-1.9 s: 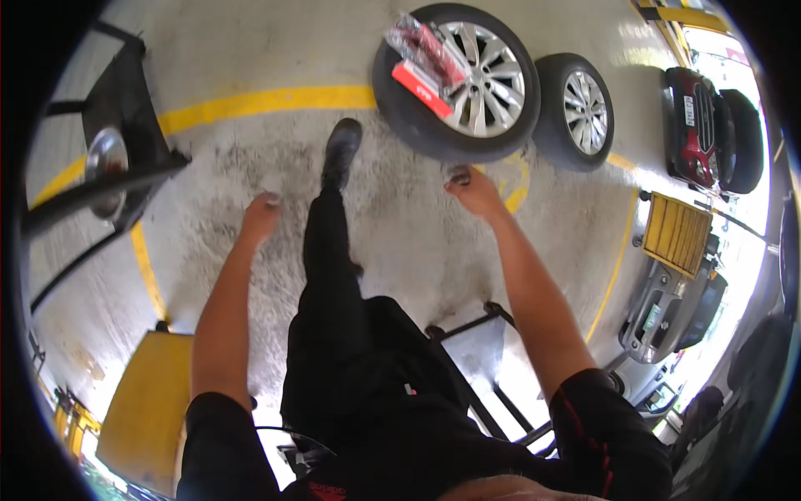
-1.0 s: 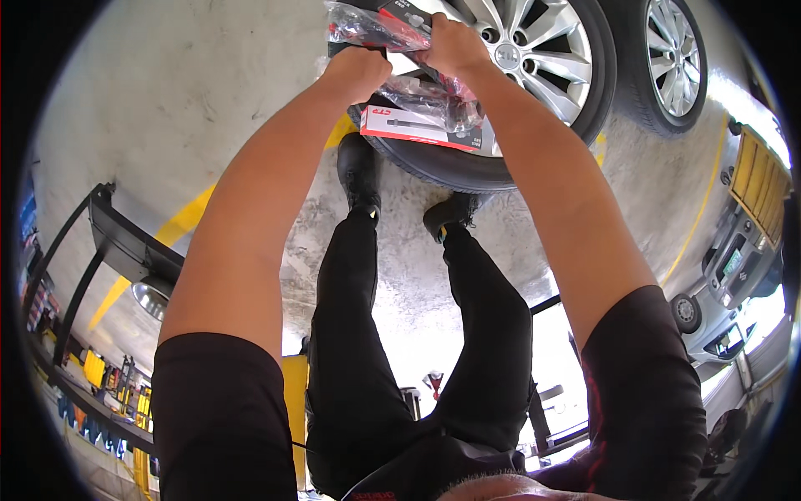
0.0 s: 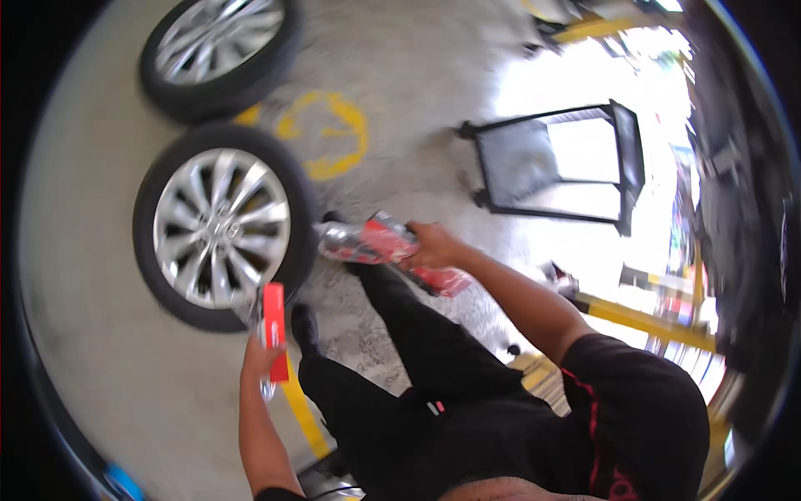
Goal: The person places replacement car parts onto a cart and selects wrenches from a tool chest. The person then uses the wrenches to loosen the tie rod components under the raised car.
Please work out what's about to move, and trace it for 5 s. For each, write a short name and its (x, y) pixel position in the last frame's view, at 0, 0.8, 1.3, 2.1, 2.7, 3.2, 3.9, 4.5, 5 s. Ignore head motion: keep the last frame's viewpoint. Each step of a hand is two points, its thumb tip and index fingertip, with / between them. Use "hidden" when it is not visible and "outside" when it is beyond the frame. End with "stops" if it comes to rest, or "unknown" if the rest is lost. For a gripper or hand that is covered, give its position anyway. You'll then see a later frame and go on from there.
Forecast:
red parts box with bagged tie rod end: (394, 252) (655, 220) (640, 172) stops
red and white box with bagged rod: (270, 333) (418, 354) (642, 218) (645, 181) stops
crumpled multicolored rag: hidden hidden hidden hidden (627, 294) (667, 329) (661, 296) (629, 310) (603, 320)
left hand: (285, 343)/(272, 321) (418, 372)/(410, 346) (652, 195)/(637, 185) (568, 316)/(555, 304) (638, 288)/(634, 282) (663, 333)/(668, 327) (661, 297)/(667, 286) (615, 327)/(607, 321) (606, 317)/(603, 309)
right hand: (401, 264)/(407, 226) (649, 205)/(651, 212) (649, 222)/(648, 216) (562, 353)/(556, 350) (619, 343)/(613, 336) (672, 328)/(669, 322) (720, 315)/(720, 314) (719, 312)/(719, 308) unknown

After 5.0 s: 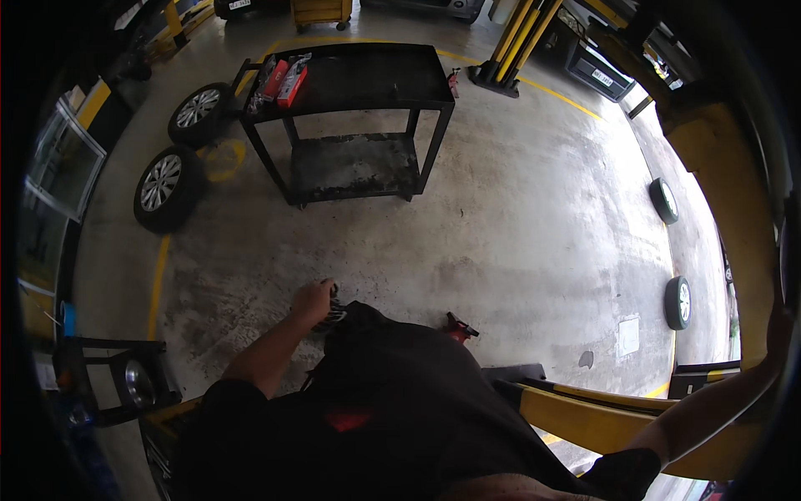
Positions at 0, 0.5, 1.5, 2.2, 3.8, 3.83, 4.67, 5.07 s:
crumpled multicolored rag: (332, 311) (286, 334) hidden hidden hidden hidden hidden hidden
left hand: (328, 301)/(328, 287) (304, 320)/(309, 316) (340, 322)/(339, 333) (327, 399)/(325, 397) (340, 390)/(340, 390) (339, 388)/(339, 388) (265, 315)/(268, 321) (214, 291)/(214, 295)

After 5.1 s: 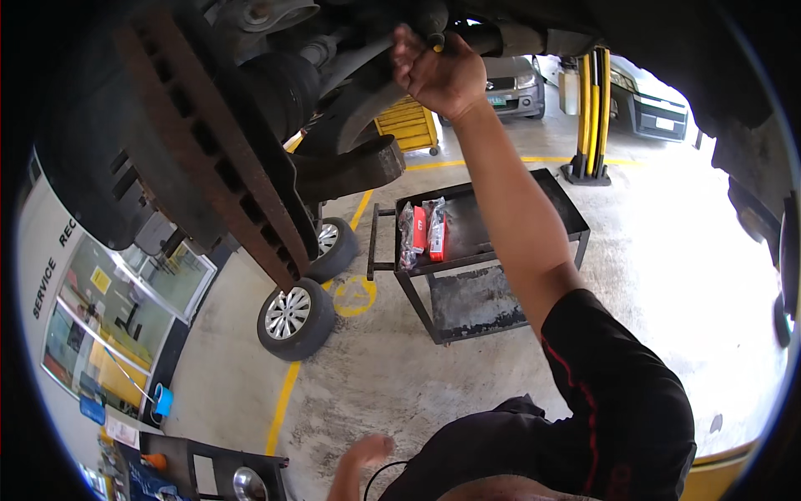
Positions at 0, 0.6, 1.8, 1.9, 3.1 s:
steel inner tie rod with lock nut: (436, 39) (431, 39) hidden hidden (374, 44)
left hand: (392, 444)/(387, 445) (452, 111)/(450, 100) (401, 38)/(363, 30) (391, 39)/(351, 32) (369, 57)/(349, 42)
right hand: (443, 27)/(411, 24) (440, 26)/(405, 32) (535, 323)/(538, 326) (523, 320)/(527, 320) (483, 259)/(477, 255)

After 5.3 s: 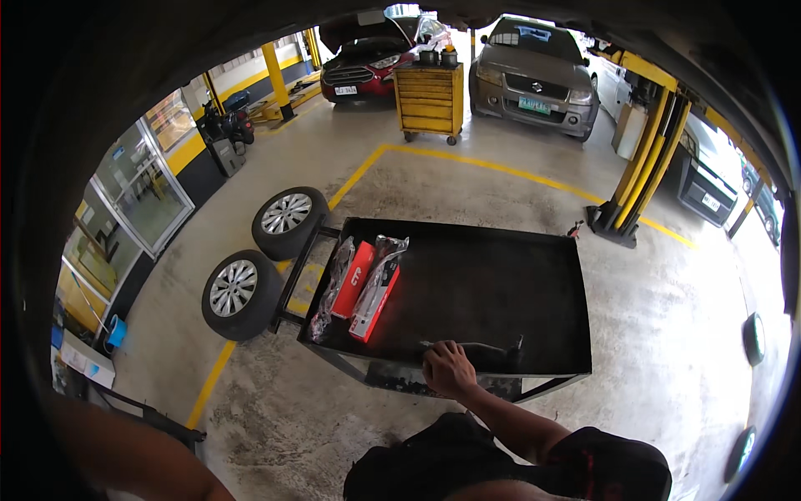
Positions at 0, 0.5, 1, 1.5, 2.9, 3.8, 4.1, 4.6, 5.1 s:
long silver combination wrench: hidden hidden hidden hidden hidden hidden hidden outside (188, 385)
right hand: (426, 361)/(428, 356) (256, 345)/(208, 322) unknown

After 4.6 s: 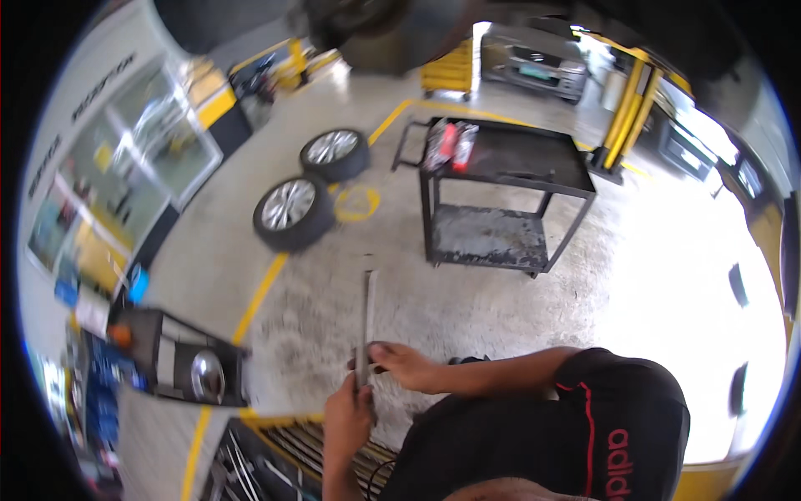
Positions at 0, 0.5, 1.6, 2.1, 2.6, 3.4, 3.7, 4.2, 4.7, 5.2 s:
long silver combination wrench: (367, 326) (530, 57) (511, 8) (556, 13) (538, 18) (526, 18) (534, 17) (489, 82) (485, 264) (453, 299)
left hand: (369, 388)/(365, 376) (521, 122)/(519, 104) outside (537, 3)/outside outside outside (526, 3)/outside (491, 75)/(460, 51) (388, 348)/(373, 348) outside/(385, 500)
right hand: (369, 351)/(355, 356) (544, 85)/(544, 76) (493, 32)/(493, 22) (587, 29)/(583, 20) (554, 38)/(553, 33) (539, 39)/(536, 31) (552, 41)/(550, 33) (515, 100)/(510, 97) (495, 260)/(499, 258) (473, 288)/(474, 284)

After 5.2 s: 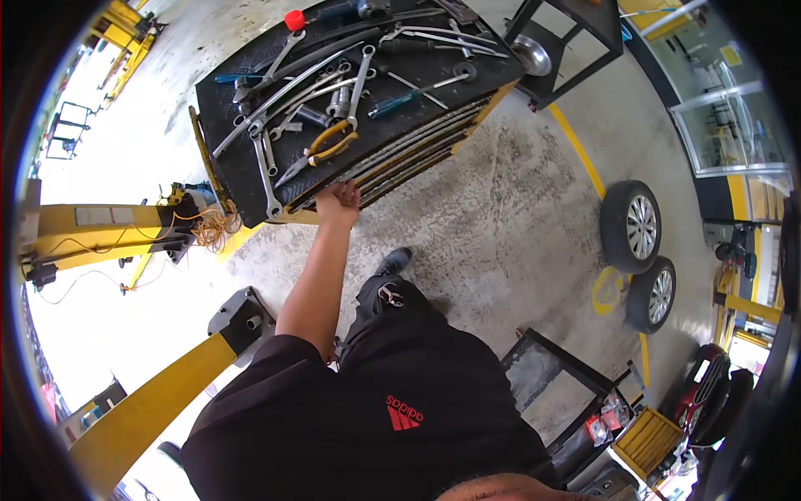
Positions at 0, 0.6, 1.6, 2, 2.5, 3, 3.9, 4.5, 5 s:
long silver combination wrench: (500, 352) (487, 295) hidden hidden hidden (465, 331) (574, 491) hidden hidden
slim silver combination wrench: (323, 90) (323, 90) (323, 90) (349, 90) hidden hidden (585, 478) hidden hidden
yellow tool chest drawer: (407, 148) (420, 193) (393, 164) (381, 159) hidden hidden hidden hidden hidden
left hand: (332, 180)/(338, 175) (372, 222)/(381, 222) (352, 177)/(361, 176) (352, 97)/(354, 86) (334, 77)/(338, 69) (423, 105)/(428, 92) (573, 482)/(575, 473) unknown
right hand: (491, 369)/(493, 371) (499, 316)/(506, 317) (490, 349)/(497, 350) (485, 354)/(492, 360) (462, 325)/(467, 330) (460, 346)/(452, 354) (567, 496)/outside unknown

